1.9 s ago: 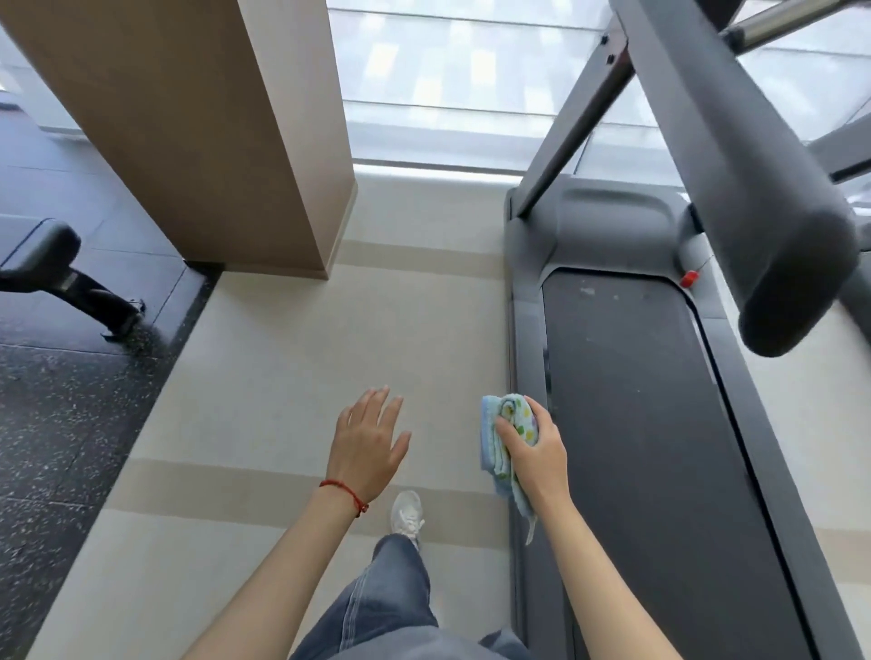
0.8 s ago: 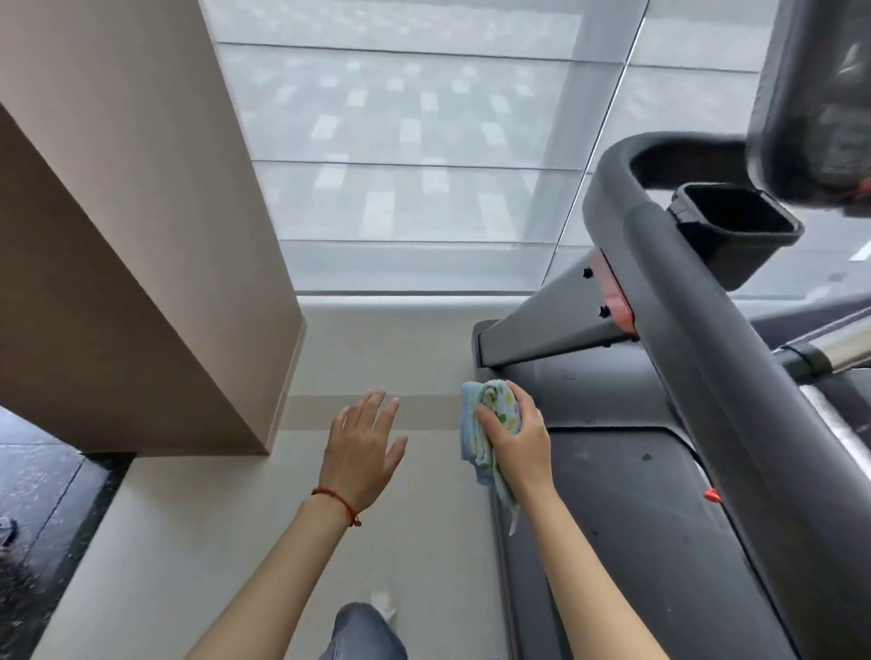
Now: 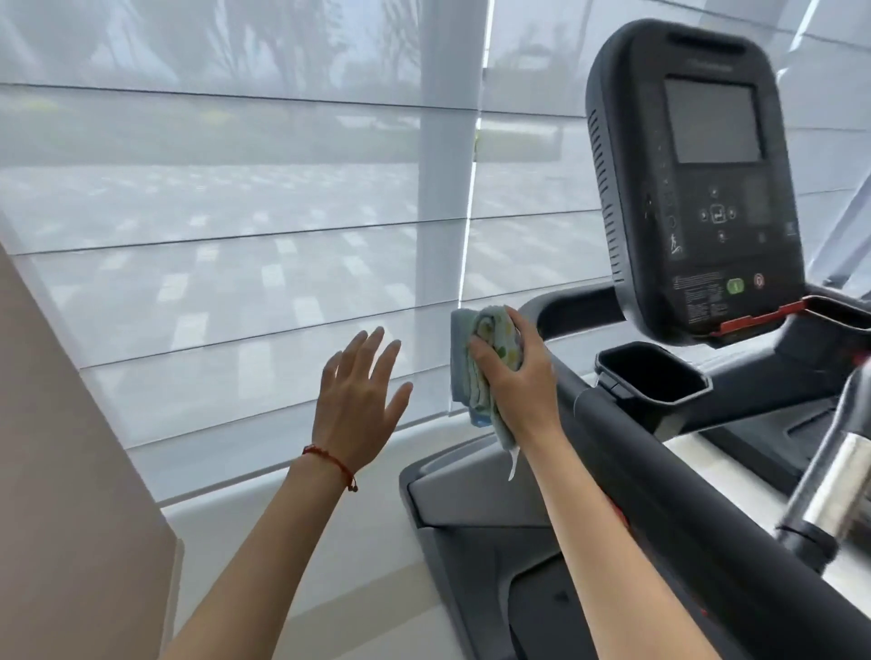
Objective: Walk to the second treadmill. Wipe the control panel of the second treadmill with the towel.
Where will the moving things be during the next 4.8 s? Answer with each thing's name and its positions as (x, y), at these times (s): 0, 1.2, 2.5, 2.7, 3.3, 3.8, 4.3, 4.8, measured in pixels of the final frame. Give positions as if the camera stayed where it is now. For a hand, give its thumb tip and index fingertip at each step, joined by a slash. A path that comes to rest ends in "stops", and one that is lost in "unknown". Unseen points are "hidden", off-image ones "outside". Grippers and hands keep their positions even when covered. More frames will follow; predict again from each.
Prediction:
folded light blue patterned towel: (483, 365) (732, 154) (692, 114) (710, 98) (696, 101) (728, 113) (686, 120) (643, 53)
left hand: (405, 379)/(392, 349) (646, 169)/(638, 143) (644, 149)/(648, 111) (643, 149)/(645, 113) (643, 149)/(645, 111) (643, 149)/(645, 111) (645, 150)/(645, 112) (618, 160)/(617, 126)
right hand: (470, 337)/(496, 309) (736, 122)/(751, 114) (683, 102)/(709, 82) (709, 85)/(733, 69) (695, 92)/(713, 68) (730, 100)/(751, 85) (691, 109)/(698, 94) (644, 45)/(655, 14)

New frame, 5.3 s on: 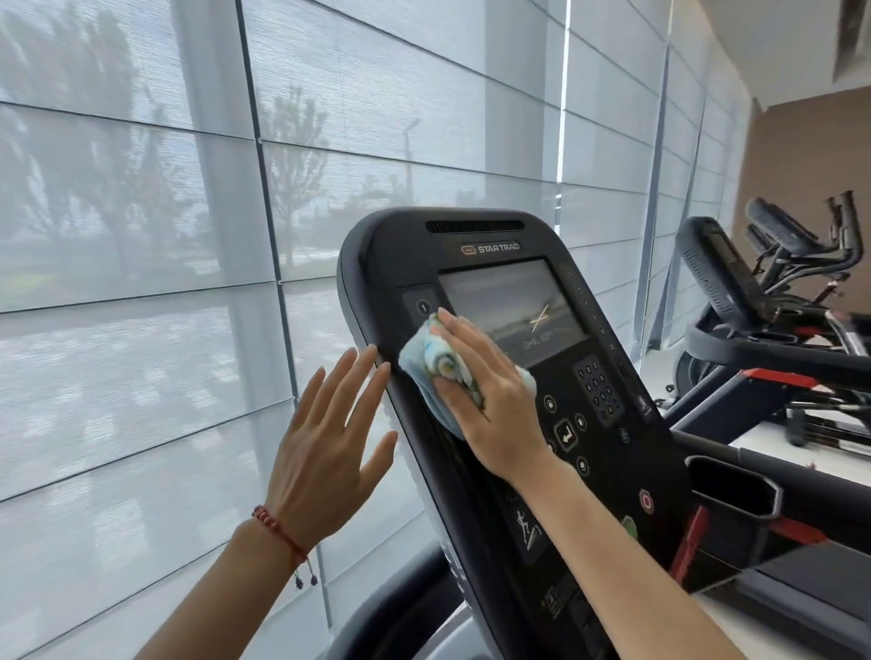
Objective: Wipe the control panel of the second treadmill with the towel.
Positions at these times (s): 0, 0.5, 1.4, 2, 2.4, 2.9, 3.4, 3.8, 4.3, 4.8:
folded light blue patterned towel: (442, 367) (464, 443) (573, 407) (552, 466) (634, 439) (611, 480) (619, 476) (662, 417) (598, 321) (609, 340)
left hand: (395, 419)/(382, 361) (408, 394)/(391, 339) (483, 420)/(469, 385) (472, 412)/(472, 380) (526, 477)/(515, 431) (516, 470)/(518, 452) (516, 472)/(516, 453) (515, 471)/(516, 453) (479, 405)/(467, 359) (457, 369)/(460, 341)
right hand: (436, 365)/(435, 323) (454, 444)/(470, 388) (573, 401)/(578, 368) (545, 465)/(557, 419) (633, 430)/(644, 415) (607, 478)/(631, 447) (620, 471)/(636, 460) (661, 411)/(670, 414) (592, 311)/(591, 308) (604, 336)/(614, 317)

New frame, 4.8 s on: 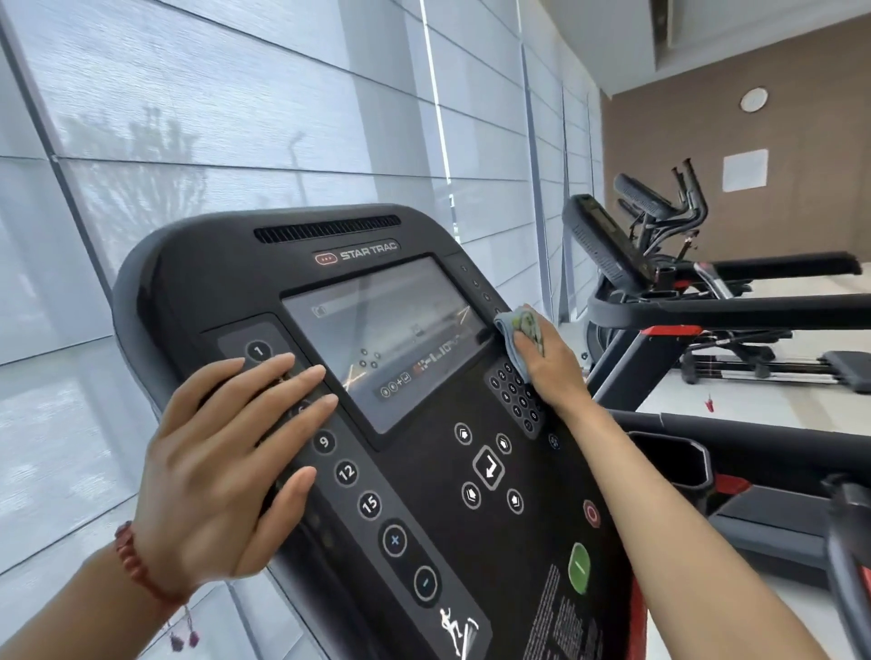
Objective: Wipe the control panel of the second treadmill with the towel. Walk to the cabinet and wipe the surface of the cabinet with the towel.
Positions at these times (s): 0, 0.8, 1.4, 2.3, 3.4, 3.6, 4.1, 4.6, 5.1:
folded light blue patterned towel: (520, 333) (506, 315) (523, 387) (394, 620) hidden hidden hidden hidden hidden
left hand: (317, 435)/(327, 385) (310, 435)/(325, 388) (304, 431)/(326, 387) (295, 651)/(249, 543) unknown
right hand: (514, 330)/(520, 307) (501, 311)/(502, 297) (519, 386)/(529, 354) outside/(389, 524) unknown

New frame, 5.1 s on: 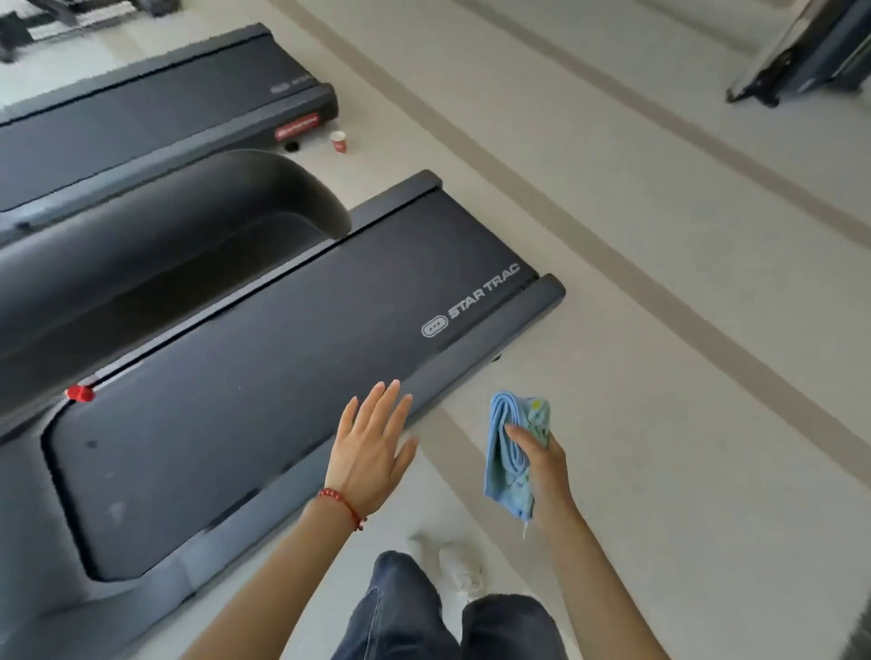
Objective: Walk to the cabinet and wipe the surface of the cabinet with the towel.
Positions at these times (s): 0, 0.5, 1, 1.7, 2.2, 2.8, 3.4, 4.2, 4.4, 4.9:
folded light blue patterned towel: (514, 450) (665, 505) (824, 440) outside outside outside outside outside outside outside
left hand: (415, 426)/(403, 407) (580, 415)/(555, 401) (736, 347)/(700, 338) (802, 186)/(770, 193) outside/(846, 137) outside/(857, 63) outside/(811, 6) outside outside outside
right hand: (503, 426)/(504, 422) (660, 476)/(663, 477) (822, 415)/(823, 414) outside outside outside outside outside outside outside

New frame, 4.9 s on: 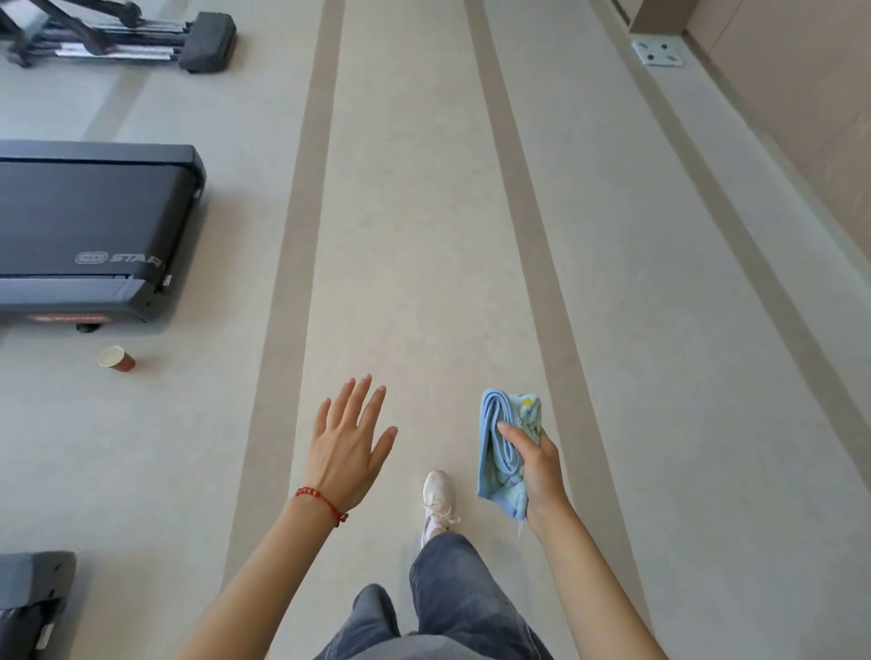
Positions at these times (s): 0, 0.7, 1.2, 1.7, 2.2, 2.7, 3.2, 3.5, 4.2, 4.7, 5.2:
folded light blue patterned towel: (508, 449) (467, 168) (448, 68) outside outside outside outside outside outside outside outside
left hand: (394, 418)/(380, 401) (388, 158)/(377, 166) (386, 55)/(377, 72) outside outside outside outside outside outside outside outside
right hand: (496, 425)/(495, 419) (457, 154)/(459, 156) (442, 58)/(441, 56) outside outside outside outside outside outside outside outside

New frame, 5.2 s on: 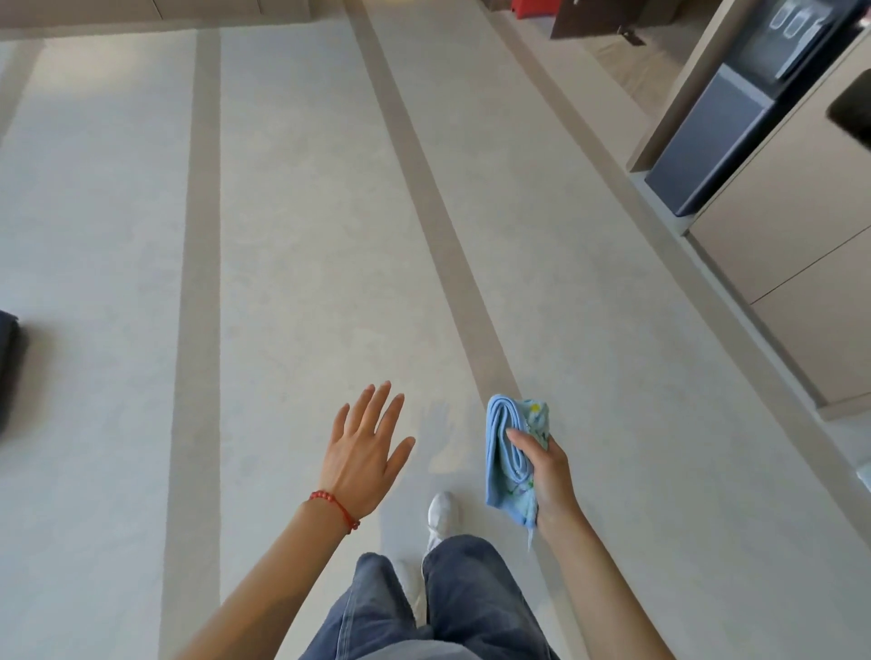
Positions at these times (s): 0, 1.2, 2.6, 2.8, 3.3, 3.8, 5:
folded light blue patterned towel: (514, 456) (631, 180) (860, 131) outside outside outside outside
left hand: (412, 426)/(397, 409) (585, 141)/(574, 149) (828, 98)/(818, 105) (866, 80)/(852, 92) outside outside outside
right hand: (503, 431)/(502, 427) (634, 167)/(636, 166) (867, 124)/(868, 121) outside outside outside outside

